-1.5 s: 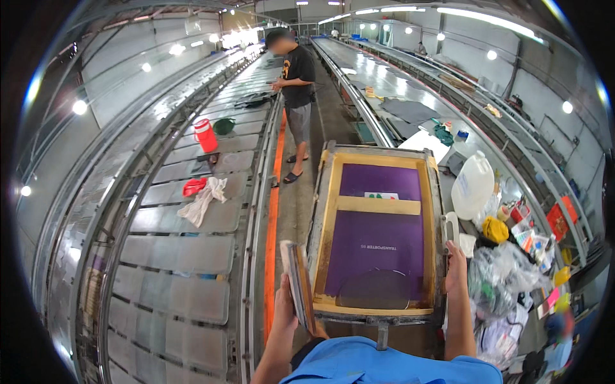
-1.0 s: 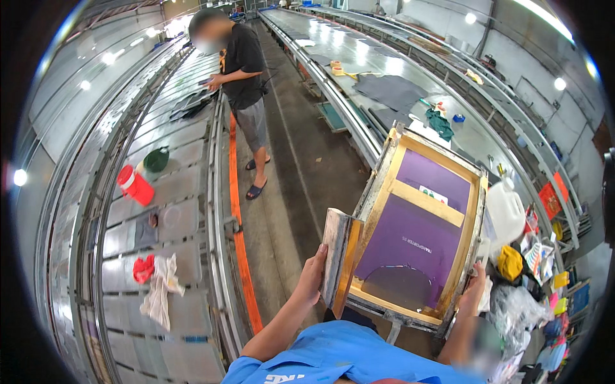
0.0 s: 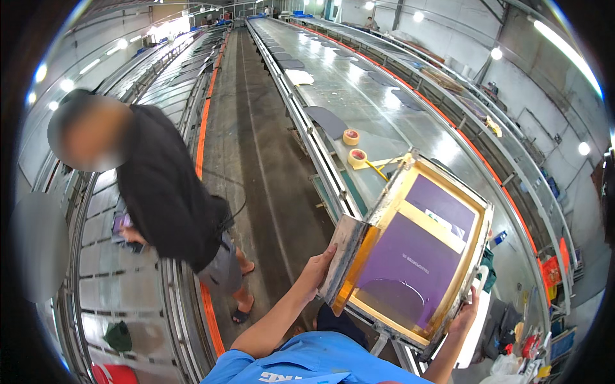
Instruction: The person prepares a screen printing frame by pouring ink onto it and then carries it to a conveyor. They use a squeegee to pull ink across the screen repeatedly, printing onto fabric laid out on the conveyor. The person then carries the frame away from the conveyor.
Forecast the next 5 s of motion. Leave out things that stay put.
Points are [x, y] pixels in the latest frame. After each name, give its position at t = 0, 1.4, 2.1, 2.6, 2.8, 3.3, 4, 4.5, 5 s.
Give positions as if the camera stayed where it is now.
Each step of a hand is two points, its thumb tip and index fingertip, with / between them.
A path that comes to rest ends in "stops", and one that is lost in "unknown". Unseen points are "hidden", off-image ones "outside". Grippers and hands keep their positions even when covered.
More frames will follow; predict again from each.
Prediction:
purple screen printing frame: [419, 252] [301, 80] [285, 63] [291, 68] [295, 67] [292, 80] stops
wooden squeegee: [347, 262] [265, 83] [260, 63] [270, 68] [273, 65] [271, 77] [279, 69] [276, 78] [273, 76]
left hand: [331, 244]/[346, 259] [257, 79]/[265, 85] [254, 60]/[260, 66] [266, 64]/[267, 71] [269, 62]/[269, 68] [272, 72]/[271, 79] [275, 69]/[278, 69] [273, 77]/[279, 77] [268, 75]/[274, 73]
right hand: [475, 292]/[470, 284] [337, 82]/[338, 85] [312, 63]/[315, 69] [312, 72]/[316, 76] [314, 73]/[316, 76] [308, 82]/[309, 83] stops

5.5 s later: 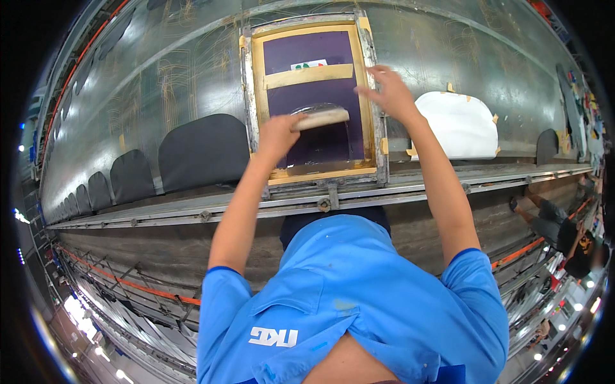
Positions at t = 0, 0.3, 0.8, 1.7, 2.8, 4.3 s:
purple screen printing frame: [313, 98] [313, 98] [313, 98] [311, 97] [212, 118] [214, 118]
wooden squeegee: [318, 120] [318, 104] [320, 109] [324, 154] [219, 179] [224, 161]
left hand: [295, 135]/[304, 116] [299, 110]/[309, 97] [298, 118]/[308, 102] [306, 167]/[316, 149] [208, 193]/[212, 176] [210, 168]/[216, 156]
right hand: [360, 87]/[367, 71] [339, 110]/[332, 95] [344, 115]/[337, 98] [382, 73]/[383, 67] [275, 81]/[279, 79] [242, 164]/[234, 149]

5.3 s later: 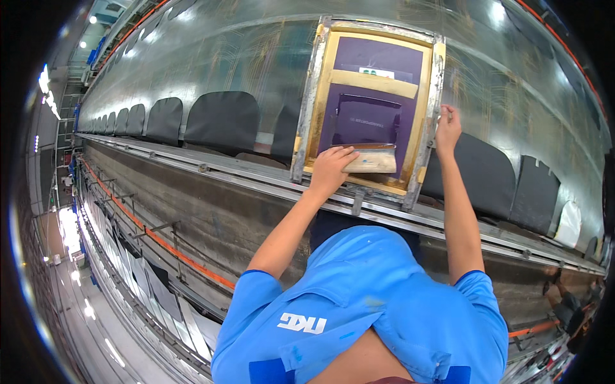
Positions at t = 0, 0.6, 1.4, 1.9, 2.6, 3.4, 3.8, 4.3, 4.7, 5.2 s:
purple screen printing frame: [371, 108] [358, 110] [351, 107] [351, 107] [304, 96] [270, 96] [258, 92] stops
wooden squeegee: [365, 159] [345, 161] [355, 124] [346, 155] [300, 145] [252, 142] [261, 105] [261, 96] [256, 130] [246, 133]
left hand: [346, 170]/[357, 152] [324, 166]/[339, 155] [334, 125]/[346, 115] [327, 156]/[340, 145] [284, 156]/[291, 138] [238, 149]/[246, 136] [245, 107]/[254, 96] [247, 100]/[255, 90] [243, 136]/[250, 125] [236, 144]/[240, 126]
right hand: [444, 106]/[442, 106] [426, 110]/[429, 111] [373, 135]/[371, 116] [365, 161]/[370, 140] [379, 86]/[380, 86] [324, 85]/[332, 83] [275, 112]/[276, 97] [276, 105]/[273, 88] [266, 122]/[288, 107] [324, 70]/[330, 70]

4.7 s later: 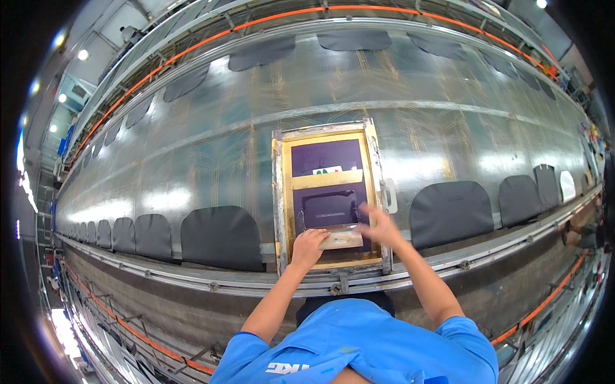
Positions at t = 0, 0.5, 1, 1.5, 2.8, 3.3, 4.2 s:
purple screen printing frame: [330, 199] [325, 197] [243, 204] [249, 206] [252, 205] [239, 201] [188, 210]
wooden squeegee: [335, 238] [332, 244] [245, 247] [244, 249] [258, 241] [239, 246] [179, 259]
left hand: [321, 247]/[328, 234] [318, 258]/[323, 239] [235, 260]/[239, 245] [233, 259]/[239, 246] [247, 249]/[252, 236] [229, 256]/[230, 241] [172, 267]/[173, 255]
right hand: [356, 229]/[363, 208] [391, 166]/[391, 165] [298, 180]/[301, 179] [297, 189]/[306, 180] [281, 229]/[290, 209] [293, 171]/[296, 169] [213, 194]/[216, 190]

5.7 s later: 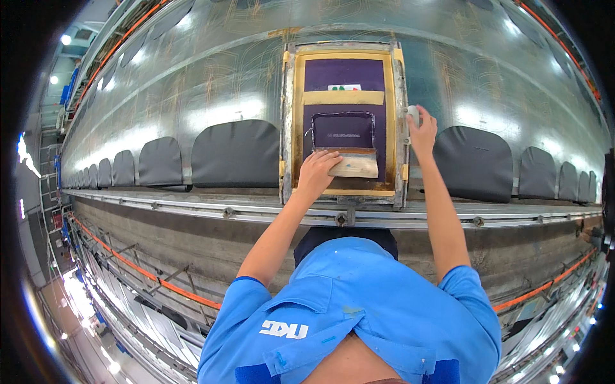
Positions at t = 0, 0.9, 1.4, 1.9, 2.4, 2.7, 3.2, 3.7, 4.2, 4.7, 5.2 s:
purple screen printing frame: [344, 121] [249, 124] [246, 126] [246, 126] [246, 126] [246, 126] [227, 123] [179, 136] [184, 138] [179, 137] [179, 137]
wooden squeegee: [347, 164] [249, 171] [244, 154] [244, 165] [249, 156] [248, 164] [229, 172] [180, 175] [178, 168] [178, 166] [182, 154]
left hand: [330, 174]/[340, 157] [238, 184]/[242, 168] [232, 162]/[238, 150] [233, 170]/[239, 159] [236, 160]/[242, 151] [236, 172]/[242, 160] [221, 186]/[221, 168] [175, 185]/[174, 171] [172, 178]/[173, 165] [172, 170]/[174, 161] [174, 158]/[176, 149]
right hand: [408, 114]/[414, 109] [309, 103]/[312, 101] [286, 111]/[297, 101] [264, 176]/[257, 158] [265, 166]/[263, 151] [299, 114]/[311, 103] [285, 90]/[289, 89] [214, 112]/[217, 110] [206, 123]/[215, 113] [189, 172]/[184, 160] [193, 161]/[189, 148]

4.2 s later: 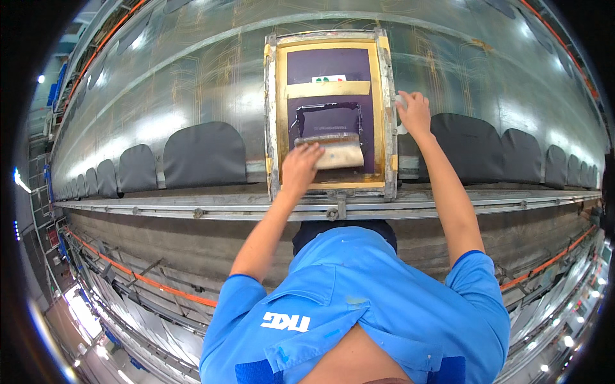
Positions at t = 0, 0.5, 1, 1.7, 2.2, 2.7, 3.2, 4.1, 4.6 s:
wooden squeegee: [332, 154] [334, 151] [338, 135] [335, 159] [337, 162] [332, 185] [330, 124] [334, 161] [339, 160]
left hand: [313, 168]/[323, 149] [315, 157]/[324, 143] [319, 140]/[327, 127] [318, 170]/[325, 153] [319, 175]/[328, 157] [314, 195]/[325, 179] [313, 130]/[321, 115] [313, 167]/[322, 155] [323, 170]/[329, 155]
right hand: [393, 102]/[399, 93] [355, 161]/[352, 144] [359, 146]/[356, 129] [406, 86]/[406, 84] [405, 97]/[402, 95] [401, 101]/[398, 99] [350, 135]/[348, 116] [359, 166]/[358, 149] [413, 87]/[413, 86]

